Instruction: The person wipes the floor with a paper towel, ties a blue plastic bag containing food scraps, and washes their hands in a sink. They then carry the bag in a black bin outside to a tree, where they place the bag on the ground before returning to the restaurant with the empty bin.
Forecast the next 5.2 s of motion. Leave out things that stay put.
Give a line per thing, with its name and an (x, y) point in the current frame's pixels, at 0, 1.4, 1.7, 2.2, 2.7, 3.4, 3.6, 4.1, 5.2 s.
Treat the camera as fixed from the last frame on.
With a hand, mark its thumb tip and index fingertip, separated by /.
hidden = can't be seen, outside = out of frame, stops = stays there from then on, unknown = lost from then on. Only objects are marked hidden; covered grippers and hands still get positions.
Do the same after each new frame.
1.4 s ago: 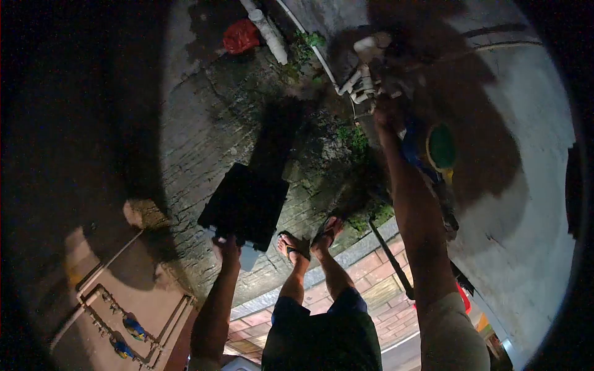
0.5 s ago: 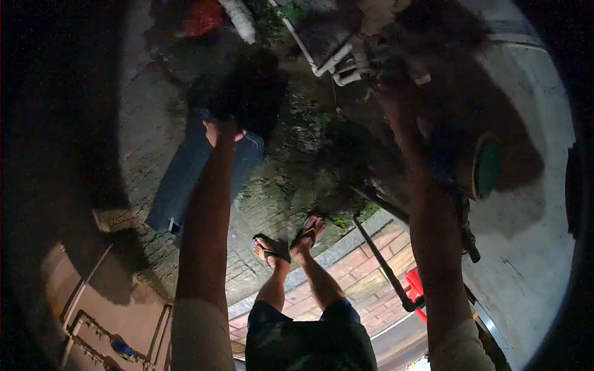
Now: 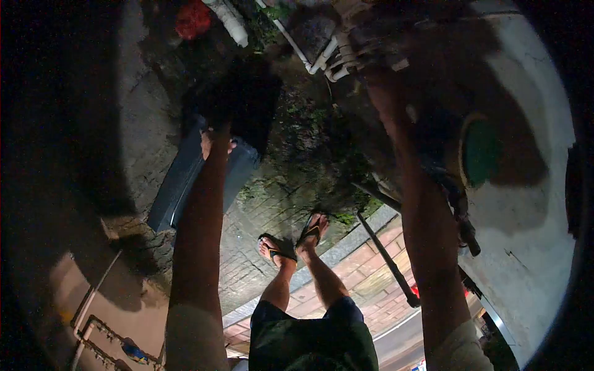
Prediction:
black plastic bin: (213, 153) (325, 129) (311, 136) (301, 140) (298, 137) (284, 160) (271, 171) (222, 229) (224, 169)
left hand: (228, 124)/(213, 129) (303, 97)/(293, 90) (321, 119)/(307, 109) (327, 114)/(317, 103) (321, 111)/(311, 96) (276, 150)/(266, 139) (236, 176)/(230, 169) (202, 255)/(198, 255) (223, 135)/(224, 143)
right hand: (364, 80)/(367, 74) (407, 98)/(397, 84) (407, 98)/(395, 81) (346, 94)/(344, 87) (370, 100)/(365, 89) (356, 71)/(361, 62) (356, 72)/(361, 64) (356, 75)/(361, 70) (365, 77)/(365, 68)

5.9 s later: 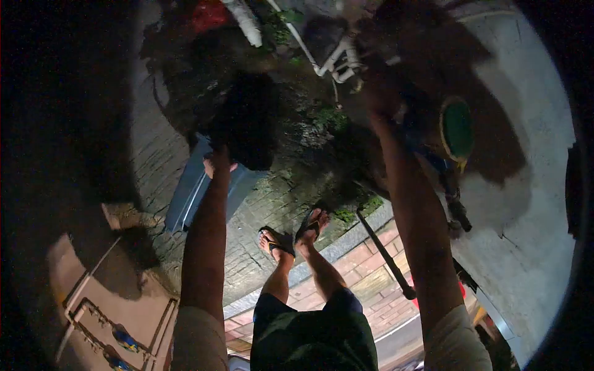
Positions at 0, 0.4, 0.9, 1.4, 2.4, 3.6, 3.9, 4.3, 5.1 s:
black plastic bin: (223, 153) (203, 201) (159, 275) (176, 356) (390, 355) (418, 366) (427, 359) (446, 338) (464, 328)
left hand: (227, 143)/(222, 150) (194, 207)/(191, 207) (147, 313)/(149, 306) (197, 353)/(195, 342) (390, 368)/(387, 364) outside (427, 365)/(425, 366) (445, 348)/(443, 349) (465, 334)/(464, 333)
right hand: (363, 79)/(366, 67) (358, 119)/(363, 103) (385, 345)/(379, 331) outside outside outside outside (416, 364)/(416, 364) (460, 333)/(460, 334)

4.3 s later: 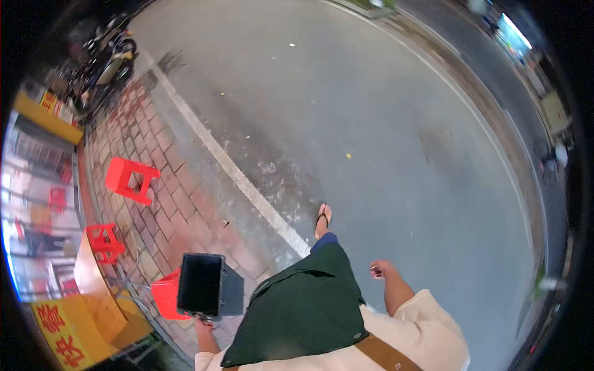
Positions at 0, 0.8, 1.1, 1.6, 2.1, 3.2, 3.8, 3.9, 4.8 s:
black plastic bin: (209, 286) (209, 222) (176, 180) (140, 133) (146, 117) (106, 128) (86, 152) (84, 157) (68, 176)
left hand: (193, 312)/(200, 313) (193, 243)/(196, 242) (161, 197)/(164, 198) (135, 149)/(136, 146) (138, 126)/(140, 124) (106, 126)/(106, 122) (85, 154)/(85, 151) (83, 157)/(83, 154) (66, 179)/(65, 177)
right hand: (372, 265)/(371, 266) (311, 126)/(312, 128) (274, 83)/(272, 85) (238, 53)/(237, 54) (185, 37)/(185, 37) (105, 86)/(105, 85) (92, 101)/(92, 101) (89, 105)/(90, 105) (50, 161)/(51, 161)

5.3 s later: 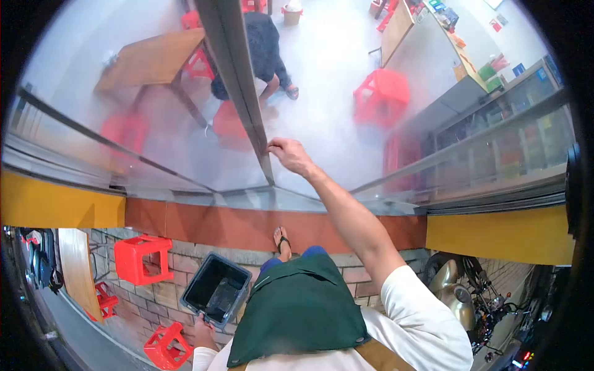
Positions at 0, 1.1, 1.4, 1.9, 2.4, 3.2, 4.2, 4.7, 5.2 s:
black plastic bin: (217, 290) (267, 240) (278, 216) (299, 156) (303, 105) (314, 53) (318, 12) outside outside
clear plastic door curtain panel: (357, 102) (414, 75) (413, 85) hidden hidden hidden hidden hidden hidden
left hand: (200, 313)/(204, 316) (266, 257)/(272, 261) (267, 215)/(273, 218) (277, 142)/(282, 144) (273, 86)/(277, 89) (303, 52)/(305, 54) (312, 10)/(312, 11) outside outside
right hand: (272, 149)/(271, 149) (372, 51)/(373, 48) (389, 76)/(390, 76) (390, 102)/(392, 105) (403, 58)/(404, 61) (463, 52)/(464, 54) outside (383, 8)/(382, 9) (384, 5)/(383, 5)

